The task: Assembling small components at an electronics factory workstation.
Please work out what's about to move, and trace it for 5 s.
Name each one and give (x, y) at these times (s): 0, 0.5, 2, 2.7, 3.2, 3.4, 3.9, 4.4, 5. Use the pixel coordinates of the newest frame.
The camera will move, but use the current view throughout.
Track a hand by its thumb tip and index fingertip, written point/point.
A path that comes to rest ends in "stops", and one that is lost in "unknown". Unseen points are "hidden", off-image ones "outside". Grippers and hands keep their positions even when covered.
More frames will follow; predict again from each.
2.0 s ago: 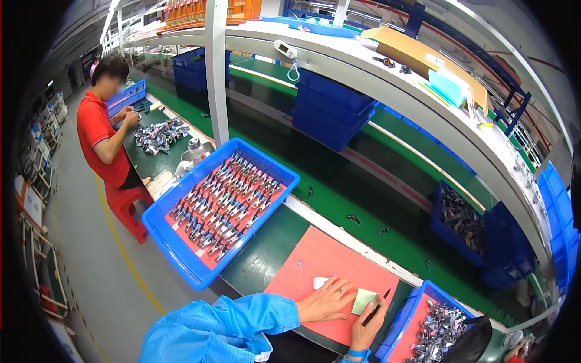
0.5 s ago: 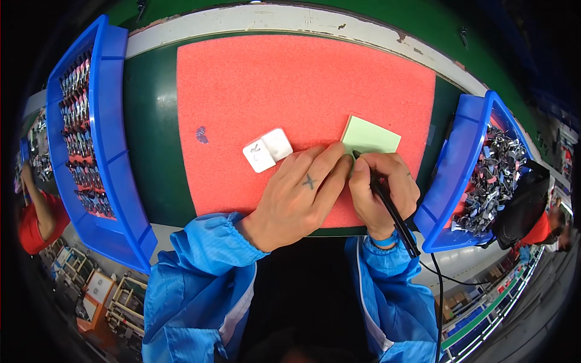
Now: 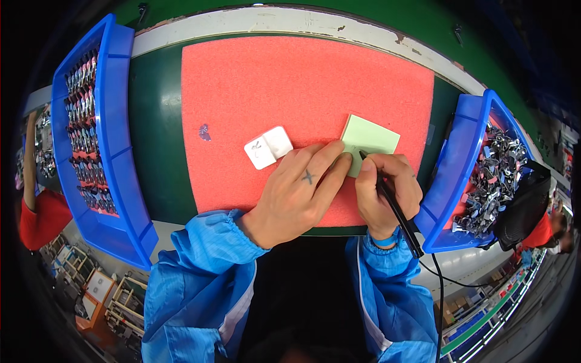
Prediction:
black pen: (392, 203) (389, 206) (412, 213) (390, 178) (387, 186) (393, 190) (412, 200) (416, 205) (393, 164)
left hand: (328, 177)/(342, 158) (325, 176)/(340, 158) (340, 181)/(350, 167) (338, 172)/(345, 162) (340, 171)/(347, 163) (340, 170)/(350, 162) (342, 173)/(348, 163) (341, 171)/(346, 161) (351, 138)/(358, 136)
right hand: (363, 158)/(372, 159) (362, 161)/(371, 162) (397, 171)/(400, 172) (367, 153)/(373, 147) (366, 153)/(372, 151) (371, 155)/(376, 155) (399, 167)/(403, 161) (413, 177)/(415, 165) (364, 139)/(425, 121)

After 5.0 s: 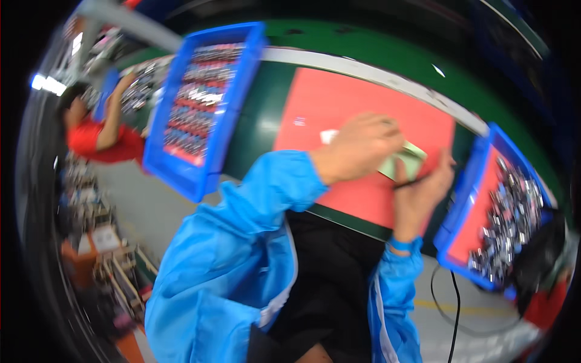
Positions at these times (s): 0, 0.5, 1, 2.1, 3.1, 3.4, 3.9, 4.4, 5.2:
black pen: (419, 181) (419, 177) (420, 182) (422, 180) (409, 298) (400, 282) (384, 199) (384, 202) (393, 210)
single green sticky note sheet: (403, 156) (189, 92) (211, 114) (211, 114) (211, 114) (211, 114) hidden hidden hidden
blue tray with neat rows of clips: (204, 104) (204, 104) (204, 104) (217, 99) (193, 28) outside outside outside outside
left hand: (391, 145)/(395, 144) (177, 112)/(175, 104) (374, 179)/(377, 162) (178, 171)/(185, 162) (156, 224)/(163, 184) (124, 97)/(143, 74) outside outside unknown
right hand: (401, 159)/(443, 148) (399, 162)/(436, 149) (404, 166)/(431, 156) (414, 167)/(432, 156) (408, 291)/(424, 288) (397, 274)/(413, 269) (378, 186)/(395, 176) (377, 189)/(393, 179) (385, 193)/(403, 186)

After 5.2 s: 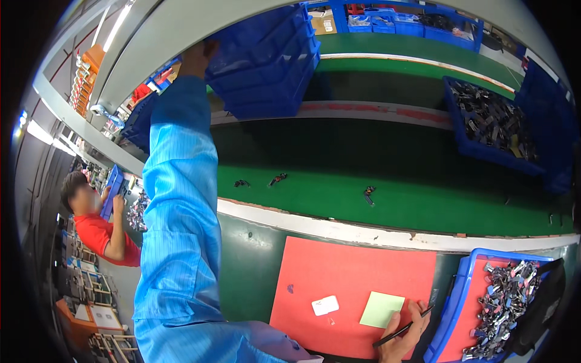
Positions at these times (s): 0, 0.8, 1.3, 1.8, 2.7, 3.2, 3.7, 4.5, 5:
black pen: (404, 328) (400, 327) (399, 320) (388, 346) (416, 336) (412, 299) hidden hidden (400, 296)
left hand: (199, 31)/(202, 34) (219, 56)/(231, 63) (145, 309)/(145, 299) (252, 318)/(250, 317) outside/(304, 361) (525, 306)/(526, 292) unknown
right hand: (395, 315)/(411, 306) (399, 311)/(410, 303) (399, 307)/(424, 294) (392, 335)/(417, 304) (408, 347)/(423, 333) (404, 317)/(420, 304) (387, 291)/(398, 277) unknown

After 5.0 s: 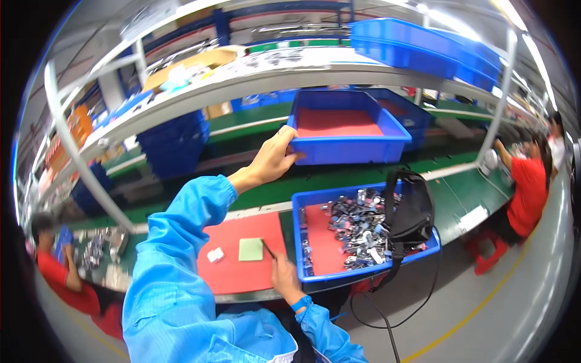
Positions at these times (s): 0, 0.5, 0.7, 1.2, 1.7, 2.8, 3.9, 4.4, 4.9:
empty blue tray with red liner: (345, 127) (206, 216) (179, 234) (180, 248) (194, 231) (166, 269) (157, 260) (153, 260) (146, 251)
small white square block: (215, 255) (215, 255) (215, 255) (215, 255) (215, 255) (215, 255) (220, 241) (216, 244) (213, 243)
left hand: (300, 156)/(297, 141) (181, 274)/(174, 265) (158, 297)/(152, 289) (144, 316)/(138, 309) (116, 277)/(111, 238) (122, 266)/(119, 262) (122, 262)/(117, 253) (179, 256)/(172, 247) (174, 229)/(168, 225)
right hand: (274, 262)/(274, 254) (288, 263)/(290, 254) (292, 261)/(292, 250) (234, 205)/(228, 216) (202, 200)/(203, 198) (269, 207)/(269, 203) (217, 250)/(217, 226) (215, 253)/(217, 229) (212, 253)/(216, 230)

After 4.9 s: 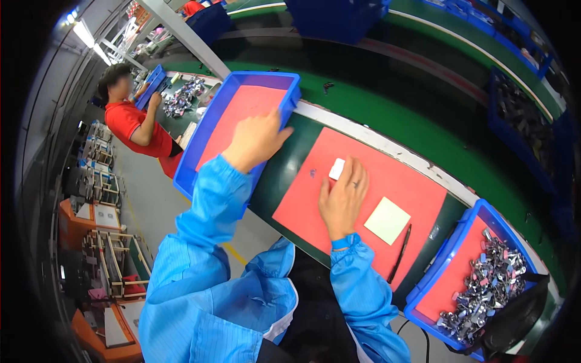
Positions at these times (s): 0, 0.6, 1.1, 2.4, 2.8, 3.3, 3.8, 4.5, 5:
small white square block: (338, 169) (340, 172) (341, 171) (341, 171) (341, 171) (341, 171) (341, 171) (341, 171) (349, 179)
dark blue earbud: hidden hidden (363, 196) (362, 207) (364, 213) (365, 220) (368, 225) (350, 162) (349, 178)
left hand: (289, 125)/(283, 114) (346, 87)/(339, 82) (353, 195)/(360, 180) (350, 210)/(360, 200) (353, 215)/(361, 208) (356, 221)/(362, 215) (358, 225)/(365, 218) (345, 166)/(348, 159) (342, 181)/(348, 175)
right hand: (328, 181)/(351, 158) (332, 182)/(353, 161) (371, 209)/(390, 189) (357, 219)/(364, 201) (365, 222)/(366, 207) (368, 226)/(364, 214) (371, 228)/(367, 216) (357, 238)/(356, 229) (360, 237)/(358, 229)

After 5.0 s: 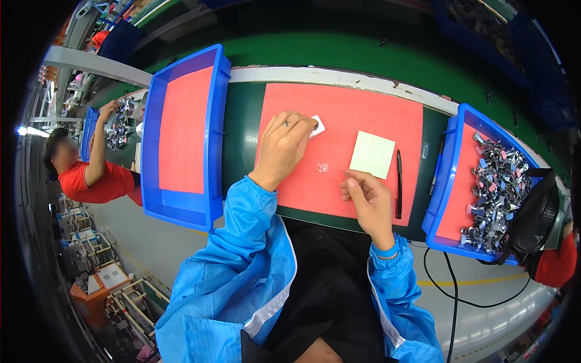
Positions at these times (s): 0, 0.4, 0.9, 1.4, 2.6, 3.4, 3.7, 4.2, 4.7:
small white square block: (314, 126) (311, 128) (321, 132) (323, 131) (328, 134) (322, 133) (322, 133) (322, 133) hidden
dark blue earbud: (314, 124) (311, 127) (316, 131) (316, 129) (316, 130) (344, 153) (361, 132) (372, 133) (365, 134)
metal clip with blue tip: hidden hidden hidden hidden hidden hidden (423, 177) (354, 183) (388, 171)
left hand: (308, 130)/(312, 121) (307, 141)/(309, 125) (307, 139)/(308, 133) (309, 129)/(307, 127) (310, 129)/(306, 126) (335, 150)/(334, 149) (349, 137)/(351, 133) (355, 140)/(360, 134) (346, 138)/(353, 130)
right hand: (349, 181)/(344, 173) (349, 184)/(344, 175) (469, 209)/(469, 196) (493, 224)/(497, 220) (503, 164)/(506, 163) (501, 157)/(507, 160) (429, 183)/(427, 163) (359, 195)/(363, 177) (389, 188)/(396, 181)

